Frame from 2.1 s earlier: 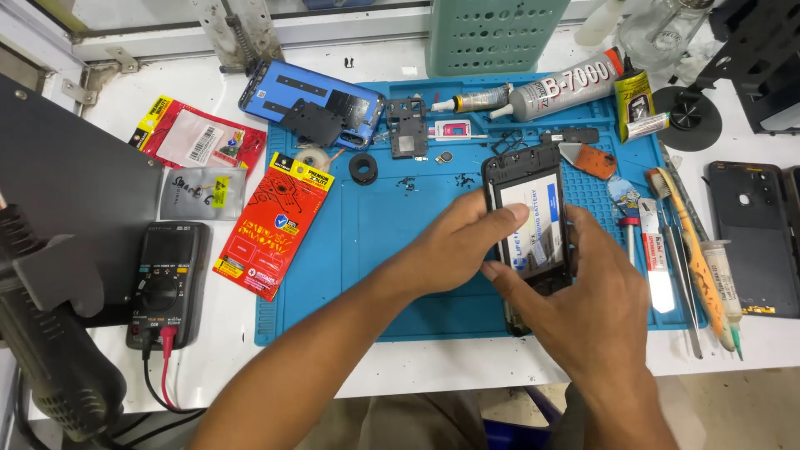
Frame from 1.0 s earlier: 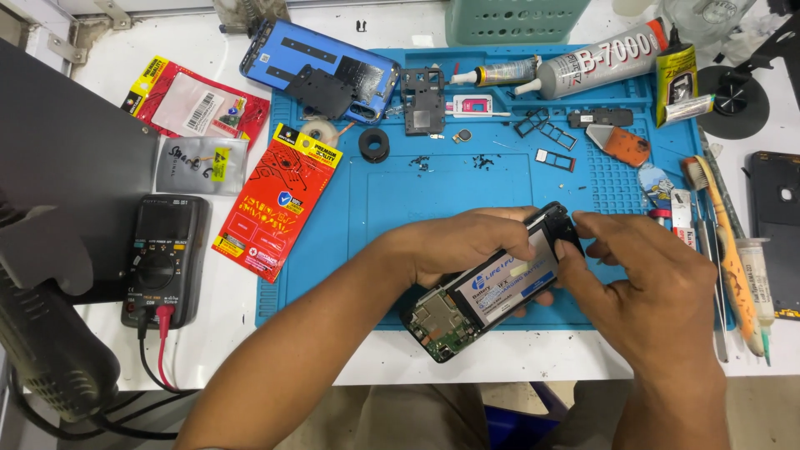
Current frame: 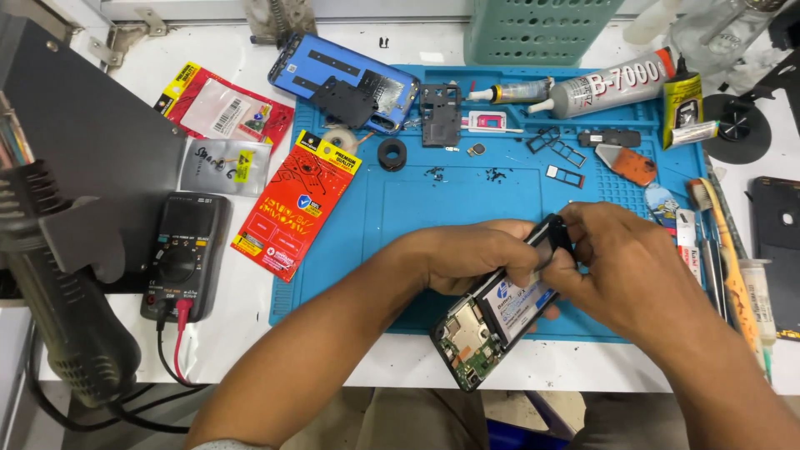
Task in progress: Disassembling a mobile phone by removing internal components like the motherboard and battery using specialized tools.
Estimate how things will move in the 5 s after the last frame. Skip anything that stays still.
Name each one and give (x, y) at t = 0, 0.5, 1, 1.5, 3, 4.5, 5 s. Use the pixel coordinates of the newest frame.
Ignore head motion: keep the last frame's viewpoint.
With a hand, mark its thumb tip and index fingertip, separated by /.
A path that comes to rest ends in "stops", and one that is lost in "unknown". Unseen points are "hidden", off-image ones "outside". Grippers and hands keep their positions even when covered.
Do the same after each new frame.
opened black smartphone with white battery: (504, 302) (506, 306) (510, 307) (501, 306) (501, 298) (510, 288) (511, 288)
black plastic loudspeaker cover: (559, 238) (559, 236) (562, 240) hidden (569, 240) (649, 291) (649, 315)
left hand: (525, 284)/(542, 260) (525, 287)/(555, 265) (526, 291)/(547, 268) (525, 294)/(551, 277) (526, 287)/(546, 268) (525, 284)/(572, 266) (526, 283)/(600, 261)
right hand: (561, 264)/(566, 227) (554, 254)/(564, 247) (569, 255)/(575, 246) (574, 264)/(582, 253) (571, 246)/(593, 251) (659, 303)/(678, 301) (653, 328)/(694, 325)

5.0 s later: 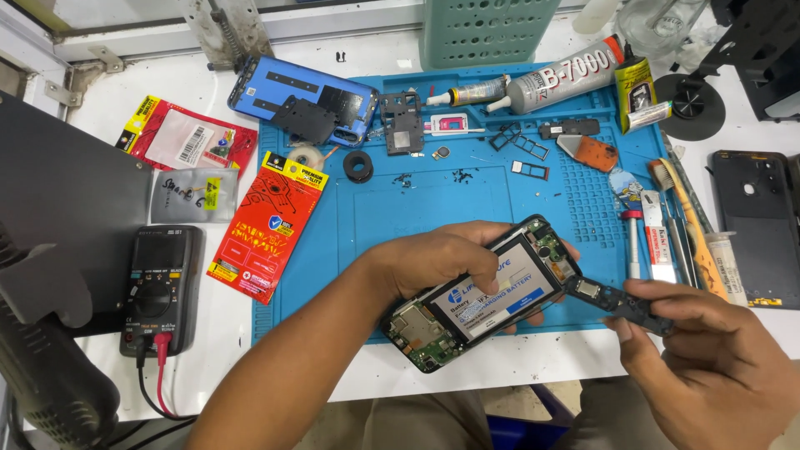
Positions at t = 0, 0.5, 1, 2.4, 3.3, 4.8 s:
black plastic loudspeaker cover: (619, 305) (627, 332) (618, 332) (615, 312) (631, 335) (619, 136)
left hand: (494, 287)/(567, 257) (500, 297)/(568, 279) (515, 306)/(541, 292) (518, 308)/(552, 284) (519, 307)/(564, 276) (517, 280)/(542, 259)
right hand: (624, 318)/(662, 311) (618, 348)/(669, 339) (588, 333)/(626, 316) (614, 319)/(633, 291) (631, 347)/(638, 347) (620, 156)/(632, 115)

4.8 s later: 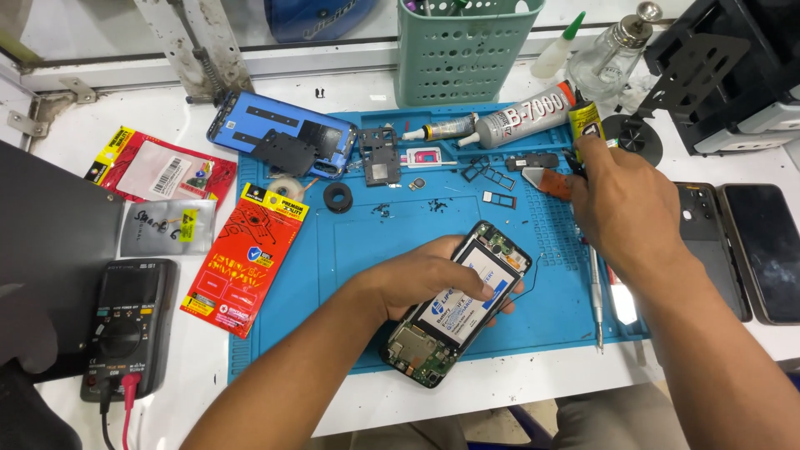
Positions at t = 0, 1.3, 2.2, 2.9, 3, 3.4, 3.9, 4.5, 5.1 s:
opened black smartphone with white battery: (456, 304) (454, 302) (486, 274) (452, 221) (448, 221) (472, 225) (495, 264) (495, 264) (496, 270)
black plastic loudspeaker cover: (575, 164) (554, 182) stops
left hand: (492, 295)/(514, 275) (474, 297)/(496, 283) (462, 207)/(503, 228) (441, 208)/(496, 183) (439, 210)/(495, 185) (480, 229)/(510, 190) (501, 262)/(543, 255) (498, 239)/(540, 262) (499, 237)/(539, 285)
right hand: (577, 181)/(585, 145) (537, 277)/(530, 244) (551, 269)/(556, 219) (468, 302)/(506, 263) (470, 307)/(504, 262) (477, 300)/(512, 232) (575, 278)/(616, 245) (562, 271)/(607, 241) (553, 255)/(598, 229)

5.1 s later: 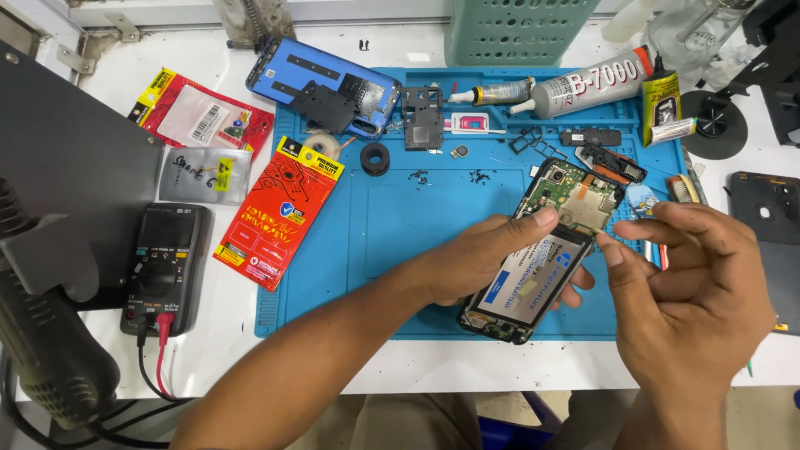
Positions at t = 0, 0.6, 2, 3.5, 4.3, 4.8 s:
opened black smartphone with white battery: (541, 250) (523, 248) (502, 207) (491, 202) stops
left hand: (551, 214)/(588, 271) (541, 205)/(569, 273) (488, 151)/(555, 195) (471, 142)/(533, 190) stops
right hand: (610, 239)/(671, 214) (596, 227)/(623, 173) (549, 290)/(553, 269) (510, 288)/(517, 282) stops

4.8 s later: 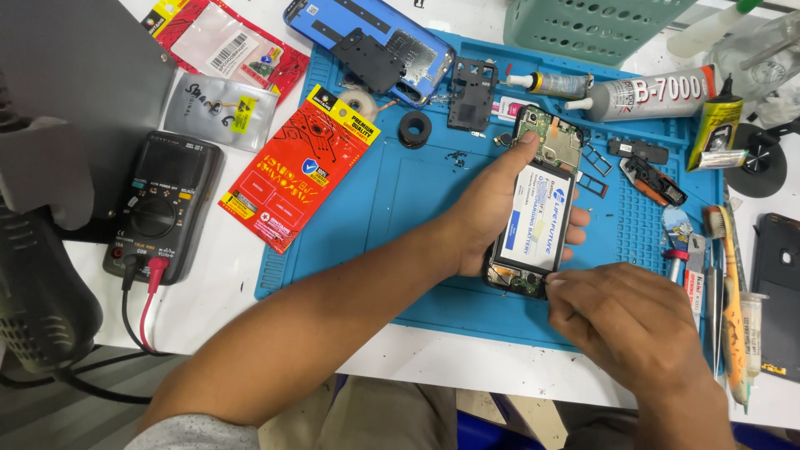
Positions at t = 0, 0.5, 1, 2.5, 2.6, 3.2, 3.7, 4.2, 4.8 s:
opened black smartphone with white battery: (534, 202) (537, 207) (541, 207) (551, 191) (553, 188) (577, 202) (611, 224) (595, 217) (589, 225)
left hand: (531, 134)/(581, 200) (534, 137)/(584, 207) (542, 141)/(595, 208) (533, 142)/(595, 171) (534, 150)/(598, 169) (582, 226)/(622, 202) (608, 288)/(635, 195) (604, 277)/(629, 196) (609, 291)/(638, 208)
right hand: (547, 296)/(559, 294) (560, 291)/(573, 273) (561, 294)/(575, 273) (566, 290)/(582, 266) (559, 293)/(589, 257) (547, 283)/(570, 246) (557, 278)/(578, 258) (549, 277)/(573, 256) (552, 284)/(564, 274)

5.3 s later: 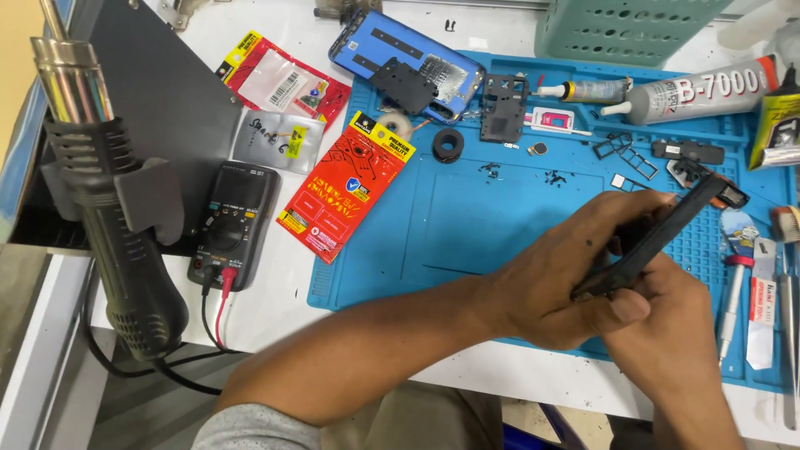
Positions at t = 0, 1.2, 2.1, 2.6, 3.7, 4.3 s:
opened black smartphone with white battery: (648, 240) (597, 223) (578, 217) (574, 236) (556, 199) (588, 239)
left hand: (634, 304)/(666, 196) (621, 275)/(654, 205) (603, 272)/(645, 202) (604, 296)/(639, 207) (573, 227)/(616, 162) (621, 289)/(664, 215)
right hand: (598, 290)/(604, 289) (583, 278)/(604, 269) (587, 292)/(619, 252) (587, 284)/(601, 274) (595, 280)/(607, 271) (605, 286)/(592, 273)

